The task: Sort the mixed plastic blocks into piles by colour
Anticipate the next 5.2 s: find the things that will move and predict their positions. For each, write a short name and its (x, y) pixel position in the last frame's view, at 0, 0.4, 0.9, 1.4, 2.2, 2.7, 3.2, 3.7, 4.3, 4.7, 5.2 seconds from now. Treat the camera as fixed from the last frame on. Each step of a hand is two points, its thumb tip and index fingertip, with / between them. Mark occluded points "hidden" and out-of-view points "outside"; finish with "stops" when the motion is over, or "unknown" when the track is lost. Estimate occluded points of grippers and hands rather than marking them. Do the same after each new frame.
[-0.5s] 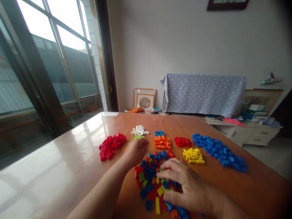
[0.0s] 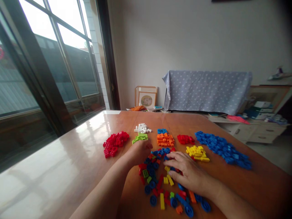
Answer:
round blue piece: hidden hidden hidden hidden hidden hidden (166, 157) (166, 157) (168, 154) (202, 133) hidden
left hand: (148, 152)/(153, 150) (148, 154)/(152, 152) (148, 153)/(154, 153) (154, 156)/(160, 149) (156, 158)/(164, 150) (157, 158)/(165, 148) (158, 155)/(163, 151) (155, 153)/(162, 150) (161, 158)/(167, 152) (162, 154)/(164, 152) (161, 154)/(164, 153)
right hand: (172, 174)/(164, 165) (177, 162)/(170, 157) (183, 153)/(176, 149) (177, 156)/(167, 151) (174, 156)/(162, 149) (175, 153)/(166, 146) (181, 151)/(179, 153) (178, 154)/(175, 155) (169, 157)/(168, 155) (202, 135)/(201, 134) (213, 137)/(213, 131)

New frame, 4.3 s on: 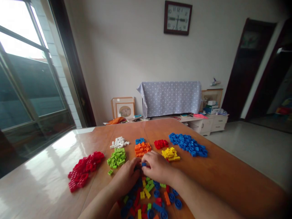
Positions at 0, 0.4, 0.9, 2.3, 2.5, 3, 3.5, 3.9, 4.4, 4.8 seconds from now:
round blue piece: (144, 165) (171, 137) hidden hidden hidden hidden hidden hidden hidden hidden
round blue piece: hidden (159, 169) (159, 169) (157, 171) (156, 171) (166, 149) hidden hidden hidden hidden
right hand: (145, 168)/(144, 166) (171, 139)/(171, 138) (180, 138)/(180, 132) (162, 177)/(160, 171) (161, 177)/(159, 171) (167, 150)/(167, 149) (179, 143)/(178, 141) (177, 143)/(176, 142) stops

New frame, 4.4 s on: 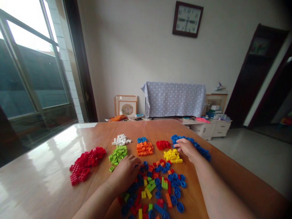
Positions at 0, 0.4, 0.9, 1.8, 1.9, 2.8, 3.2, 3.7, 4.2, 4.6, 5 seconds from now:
left hand: (140, 166)/(142, 166) (140, 166)/(142, 166) (140, 166)/(142, 166) (140, 166)/(142, 167) (140, 166)/(142, 167) (154, 191)/(151, 168) outside/(167, 179) (158, 192)/(158, 170) (135, 164)/(138, 163) (144, 179)/(147, 177) (143, 179)/(145, 178)

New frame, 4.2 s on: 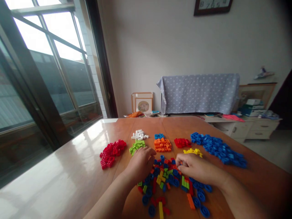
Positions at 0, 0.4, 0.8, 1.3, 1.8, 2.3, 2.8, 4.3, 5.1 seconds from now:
lime green brick: (169, 172) (168, 171) (167, 170) (166, 169) (153, 153) hidden hidden hidden hidden
left hand: (154, 158)/(157, 157) (163, 173)/(166, 172) (162, 174)/(165, 173) (163, 174)/(167, 170) (151, 155)/(151, 156) (135, 149)/(136, 149) (132, 154)/(133, 154) (163, 166)/(164, 164) (134, 151)/(135, 150)
right hand: (180, 168)/(181, 170) (175, 173)/(174, 174) (177, 174)/(175, 174) (173, 170)/(174, 172) (169, 165)/(168, 165) (169, 165)/(168, 166) (169, 166)/(168, 167) (167, 165)/(167, 166) (168, 163)/(167, 165)

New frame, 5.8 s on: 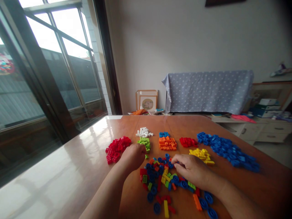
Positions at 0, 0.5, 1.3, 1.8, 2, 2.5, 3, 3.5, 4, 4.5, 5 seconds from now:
long lime green brick: hidden hidden (173, 177) (173, 175) (172, 169) (148, 148) hidden hidden hidden hidden hidden
lime green block: hidden hidden hidden hidden hidden (168, 174) (168, 174) (168, 174) (169, 173) (165, 164) hidden
left hand: (142, 155)/(146, 157) (144, 157)/(145, 160) (155, 160)/(158, 163) (161, 166)/(163, 170) (164, 166)/(166, 169) (148, 150)/(148, 151) (138, 151)/(141, 151) (144, 150)/(145, 150) (155, 159)/(158, 161) (163, 161)/(162, 164) (141, 148)/(142, 148)
right hand: (178, 166)/(174, 167) (177, 165)/(173, 166) (183, 176)/(179, 175) (182, 175)/(180, 177) (179, 170)/(178, 172) (175, 164)/(172, 160) (175, 163)/(172, 162) (177, 168)/(175, 171) (174, 173)/(174, 175) (170, 167)/(168, 164) (173, 164)/(170, 164)

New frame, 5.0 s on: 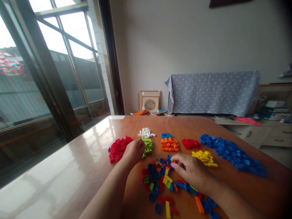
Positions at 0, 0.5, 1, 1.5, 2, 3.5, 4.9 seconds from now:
left hand: (143, 148)/(144, 148) (147, 151)/(149, 151) (154, 163)/(159, 164) (158, 164)/(160, 161) (141, 146)/(141, 144) (155, 162)/(156, 161) unknown
right hand: (175, 165)/(172, 164) (175, 167)/(169, 165) (174, 168)/(174, 173) (174, 167)/(171, 170) (174, 166)/(172, 169) (177, 165)/(173, 166) (176, 148)/(173, 145)

